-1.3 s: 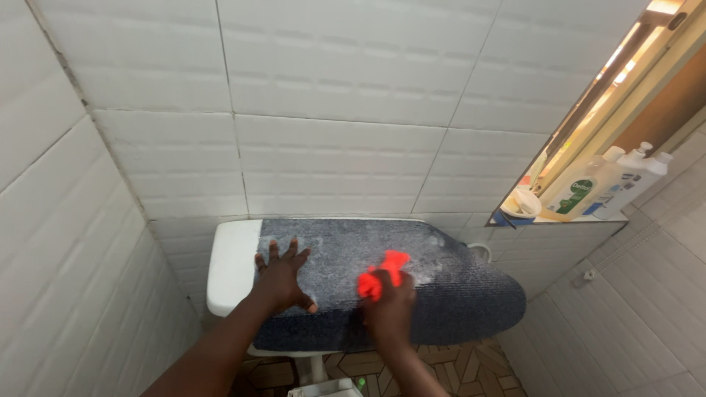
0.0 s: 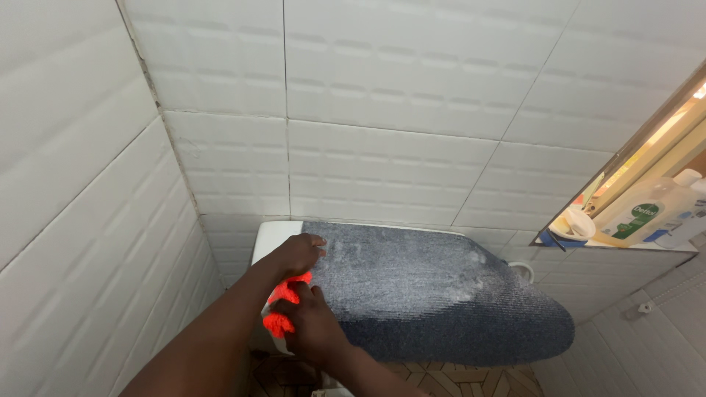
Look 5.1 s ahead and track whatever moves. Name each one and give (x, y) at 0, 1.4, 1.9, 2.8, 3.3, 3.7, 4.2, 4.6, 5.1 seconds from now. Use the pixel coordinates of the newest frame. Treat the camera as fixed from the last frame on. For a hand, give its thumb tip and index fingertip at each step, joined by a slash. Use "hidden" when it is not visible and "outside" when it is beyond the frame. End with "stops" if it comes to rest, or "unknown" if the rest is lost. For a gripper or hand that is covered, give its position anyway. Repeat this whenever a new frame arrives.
red mesh scrubbing cloth: (284, 305) (278, 332) (304, 323) (352, 295) (365, 279) (370, 279) (346, 272) (396, 255) (342, 281)
left hand: (316, 251)/(322, 243) (330, 239)/(320, 246) (332, 240)/(324, 249) (314, 269)/(327, 252) (328, 318)/(331, 264) (333, 325)/(336, 259) (332, 325)/(330, 280) (329, 318)/(327, 281) (327, 313)/(331, 261)
right hand: (288, 334)/(269, 311) (288, 350)/(267, 327) (318, 327)/(301, 305) (358, 304)/(351, 278) (358, 296)/(363, 263) (376, 287)/(374, 261) (343, 285)/(348, 258) (395, 258)/(402, 236) (339, 296)/(338, 267)

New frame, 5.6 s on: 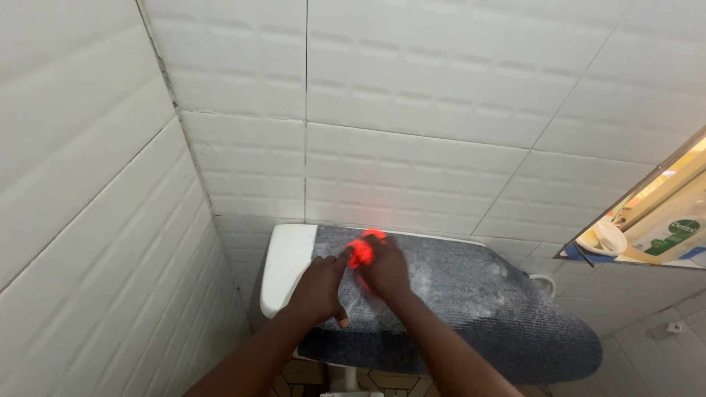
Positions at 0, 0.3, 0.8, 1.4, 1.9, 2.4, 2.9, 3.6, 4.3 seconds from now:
red mesh scrubbing cloth: (365, 249) (366, 248) (343, 244) (352, 285) (366, 266) (364, 270) (363, 284) (363, 284) (377, 308)
left hand: (341, 327)/(346, 250) (342, 326)/(348, 246) (345, 325)/(342, 237) (344, 324)/(339, 236) (344, 325)/(346, 264) (341, 325)/(345, 245) (342, 328)/(349, 246) (344, 330)/(347, 250) (370, 329)/(382, 293)
right hand: (360, 261)/(364, 234) (366, 252)/(368, 229) (336, 252)/(339, 232) (355, 299)/(346, 272) (367, 270)/(366, 248) (364, 280)/(368, 251) (390, 285)/(401, 266) (392, 303)/(403, 270) (392, 301)/(404, 270)

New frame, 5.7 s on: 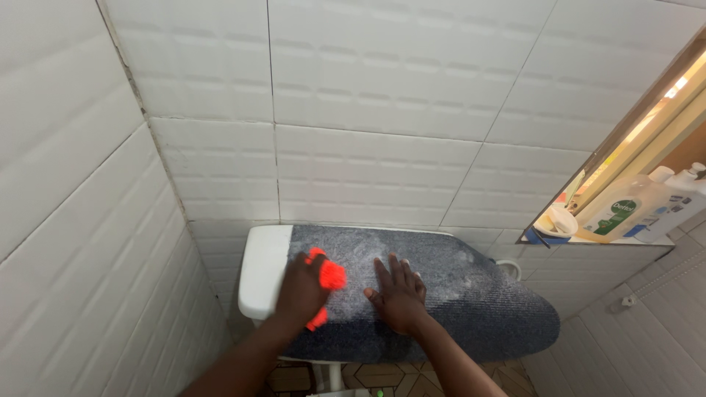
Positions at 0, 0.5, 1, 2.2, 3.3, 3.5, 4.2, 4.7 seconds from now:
red mesh scrubbing cloth: (325, 280) (315, 277) (361, 281) (359, 269) (319, 230) (313, 229) (341, 276) (323, 255)
left hand: (329, 287)/(323, 252) (314, 282)/(316, 251) (363, 291)/(358, 255) (350, 282)/(358, 249) (308, 228)/(313, 213) (298, 227)/(300, 213) (334, 302)/(332, 266) (316, 270)/(311, 242)

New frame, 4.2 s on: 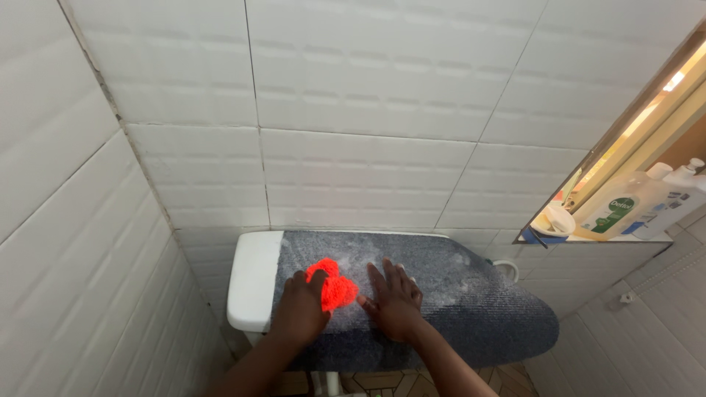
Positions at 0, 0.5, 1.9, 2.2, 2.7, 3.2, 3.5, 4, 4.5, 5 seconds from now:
red mesh scrubbing cloth: (332, 287) (313, 264) (331, 294) (297, 282) (355, 294) (337, 279) (356, 265) (344, 279) (344, 279) (322, 300)
left hand: (325, 314)/(322, 276) (305, 281)/(300, 252) (326, 313)/(320, 281) (294, 300)/(281, 276) (349, 314)/(342, 282) (335, 293)/(324, 260) (361, 274)/(330, 256) (306, 338)/(314, 273) (300, 320)/(312, 283) (298, 324)/(303, 295)
right hand: (359, 299)/(372, 266) (359, 300)/(372, 267) (362, 300)/(373, 267) (360, 298)/(372, 267) (367, 307)/(371, 266) (363, 298)/(372, 266) (367, 305)/(373, 269) (368, 302)/(376, 267) (364, 263)/(375, 242) (322, 324)/(318, 289)

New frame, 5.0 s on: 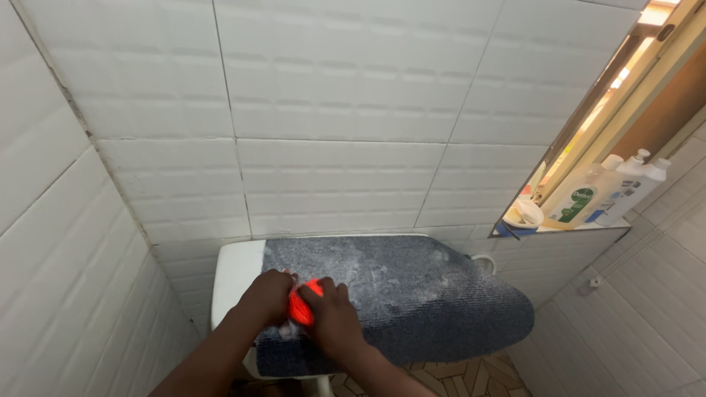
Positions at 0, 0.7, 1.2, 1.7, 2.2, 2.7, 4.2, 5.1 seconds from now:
red mesh scrubbing cloth: (306, 302) (317, 311) (397, 299) (338, 304) (415, 272) (370, 273) (329, 233) (390, 251)
left hand: (282, 328)/(286, 298) (283, 305)/(289, 289) (282, 311)/(287, 292) (297, 330)/(293, 298) (298, 330)/(295, 287) (297, 331)/(294, 279) stops
right hand: (307, 326)/(301, 291) (316, 338)/(314, 299) (390, 306)/(411, 277) (335, 319)/(341, 282) (409, 276)/(429, 252) (372, 283)/(376, 254) (331, 243)/(328, 225) (389, 258)/(392, 239)

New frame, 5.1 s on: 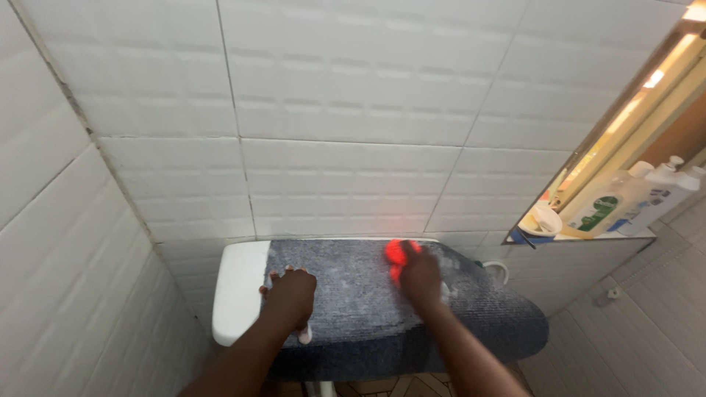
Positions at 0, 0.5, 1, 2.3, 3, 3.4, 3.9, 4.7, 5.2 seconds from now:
red mesh scrubbing cloth: (400, 256) (389, 291) (379, 303) (423, 308) (409, 307) (388, 317) (402, 297) (421, 287) (323, 309)
right hand: (400, 264)/(402, 244) (400, 305)/(396, 275) (369, 324)/(379, 297) (424, 328)/(435, 300) (398, 314)/(402, 303) (381, 341)/(384, 301) (399, 309)/(405, 285) (423, 300)/(433, 273) (329, 335)/(321, 304)

